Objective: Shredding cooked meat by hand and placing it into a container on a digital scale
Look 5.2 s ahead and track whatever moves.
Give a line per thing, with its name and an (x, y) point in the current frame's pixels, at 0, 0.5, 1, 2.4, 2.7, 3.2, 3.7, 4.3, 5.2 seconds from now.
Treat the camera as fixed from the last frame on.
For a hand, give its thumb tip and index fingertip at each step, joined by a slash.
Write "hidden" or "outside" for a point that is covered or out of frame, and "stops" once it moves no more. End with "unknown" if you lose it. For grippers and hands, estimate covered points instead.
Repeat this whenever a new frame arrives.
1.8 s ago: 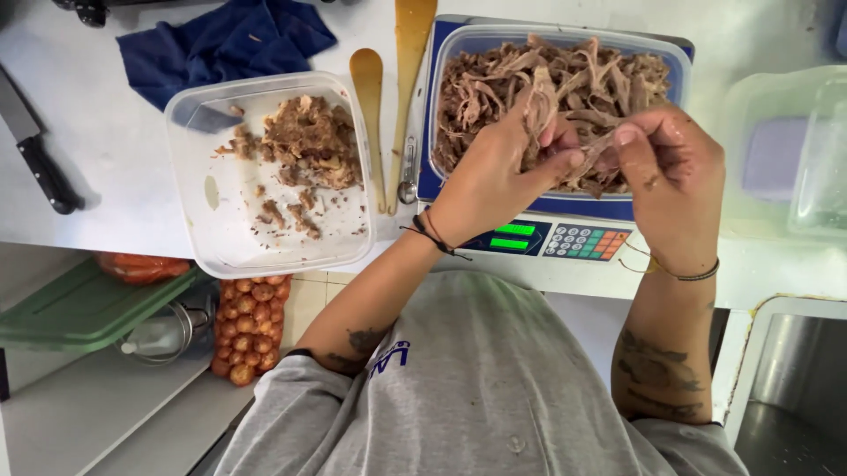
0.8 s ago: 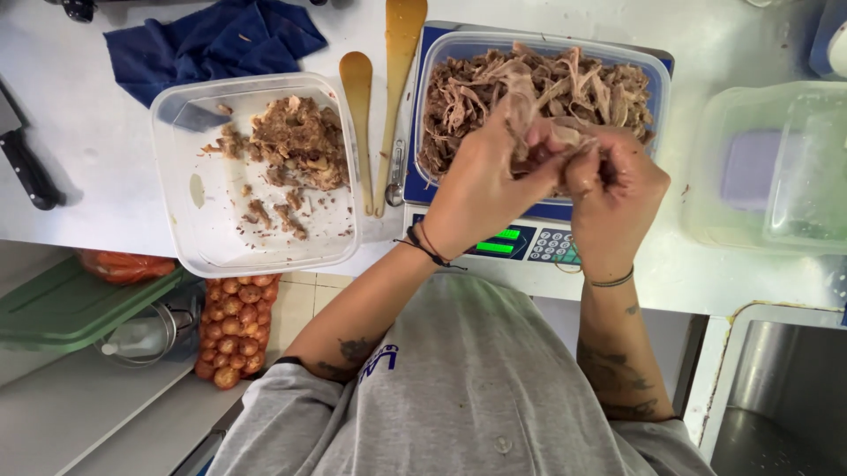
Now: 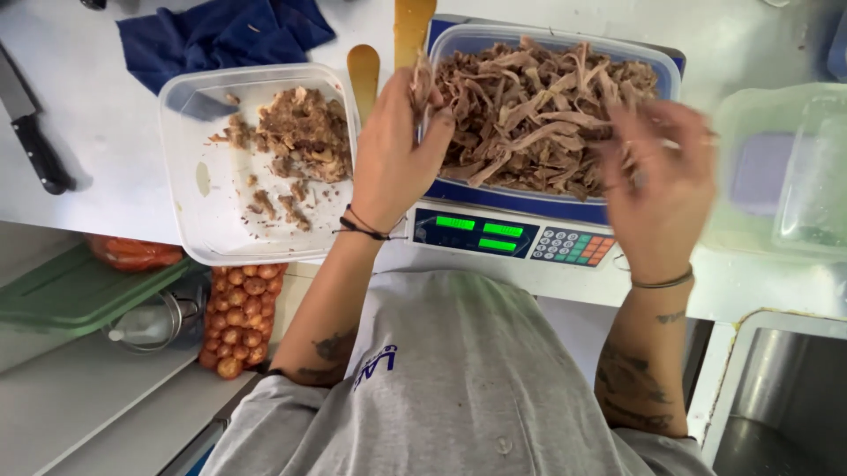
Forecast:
pale stringy piece of cooked meat: (423, 82) (469, 109) (479, 117) (581, 112) (571, 105) (572, 106) (532, 95) (577, 111) (607, 130)
left hand: (442, 111)/(437, 109) (468, 125)/(465, 121) (484, 130)/(475, 131) (565, 127)/(563, 123) (558, 123)/(537, 130) (553, 123)/(537, 132) (533, 115)/(533, 97) (557, 124)/(540, 137) (597, 165)/(591, 137)
right hand: (604, 143)/(603, 112) (554, 72)/(569, 64) (634, 101)/(613, 65) (581, 118)/(587, 130) (580, 112)/(585, 121) (592, 115)/(590, 115) (648, 103)/(656, 93) (586, 120)/(587, 118) (623, 103)/(632, 111)

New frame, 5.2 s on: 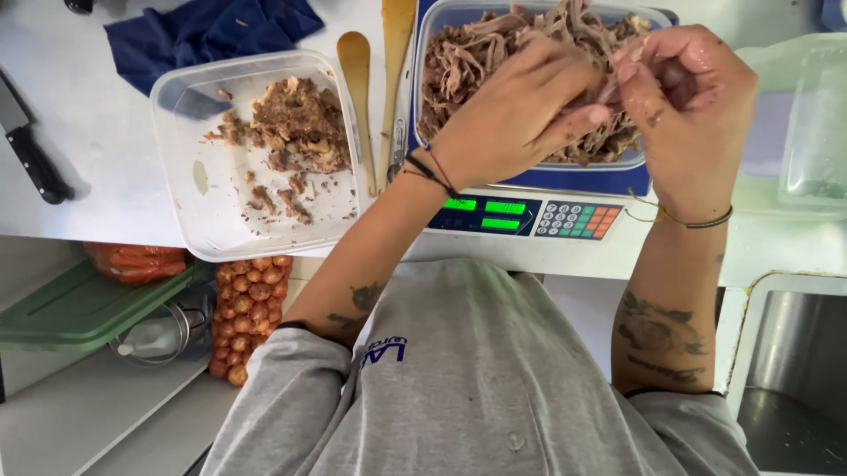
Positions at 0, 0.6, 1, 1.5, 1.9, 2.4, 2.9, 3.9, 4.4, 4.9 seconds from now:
left hand: (603, 118)/(593, 93) (556, 85)/(542, 46) (381, 116)/(388, 98) (492, 323)/(500, 320) outside outside outside outside outside outside
right hand: (624, 57)/(634, 64) (639, 65)/(641, 61) (692, 177)/(685, 168) outside/(657, 473) outside outside outside outside outside outside

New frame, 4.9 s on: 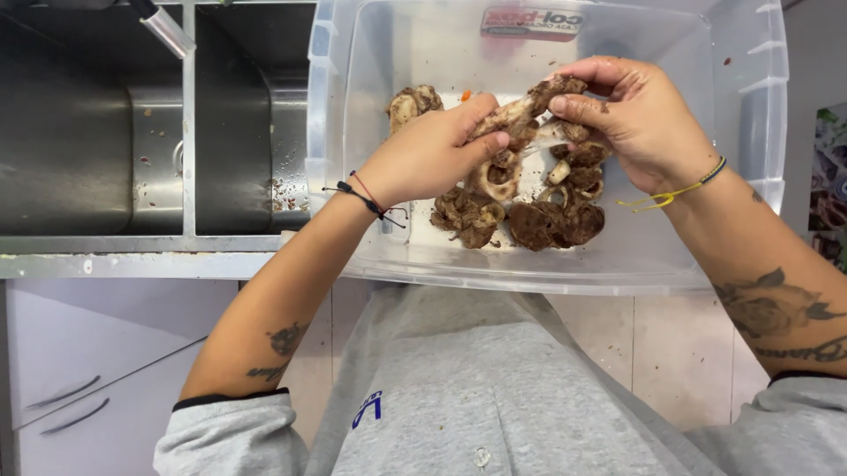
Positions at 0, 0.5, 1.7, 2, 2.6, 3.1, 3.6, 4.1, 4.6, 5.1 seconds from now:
long bone with meat scraps: (520, 111) (428, 102) hidden hidden hidden hidden hidden hidden hidden hidden
dark brown chunk of cooked meat: (562, 89) (638, 90) outside outside hidden hidden outside outside outside outside
left hand: (504, 138)/(480, 140) (481, 153)/(463, 119) outside outside outside outside outside outside outside outside
right hand: (553, 106)/(554, 81) (644, 78)/(623, 67) outside outside outside outside outside outside outside outside

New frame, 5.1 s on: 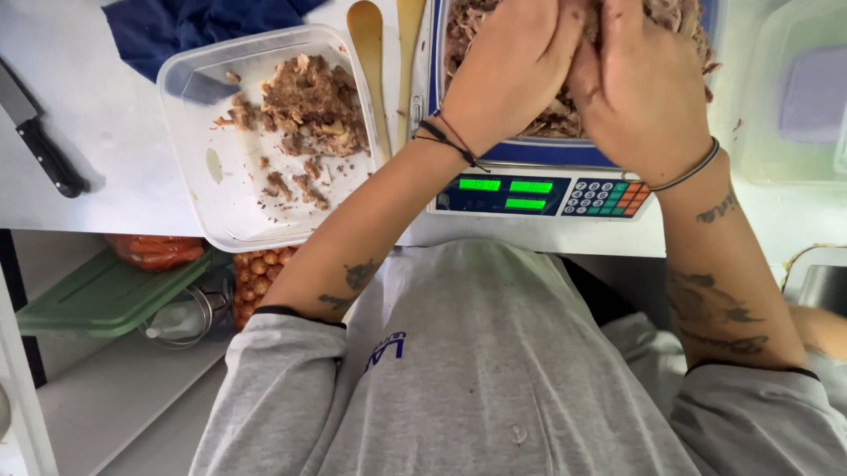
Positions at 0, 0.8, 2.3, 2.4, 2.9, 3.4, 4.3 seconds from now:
dark brown chunk of cooked meat: (590, 26) hidden (534, 34) (540, 37) (552, 55) hidden hidden
left hand: outside/(581, 0) (536, 15)/outside (514, 42)/(540, 4) (522, 40)/(534, 33) (564, 55)/(543, 71) (488, 86)/(506, 33) (562, 50)/outside
right hand: (580, 44)/outside outside/(720, 16) (681, 52)/(697, 14) (672, 56)/(694, 44) (564, 66)/(569, 40) (540, 21)/outside (649, 9)/(641, 4)

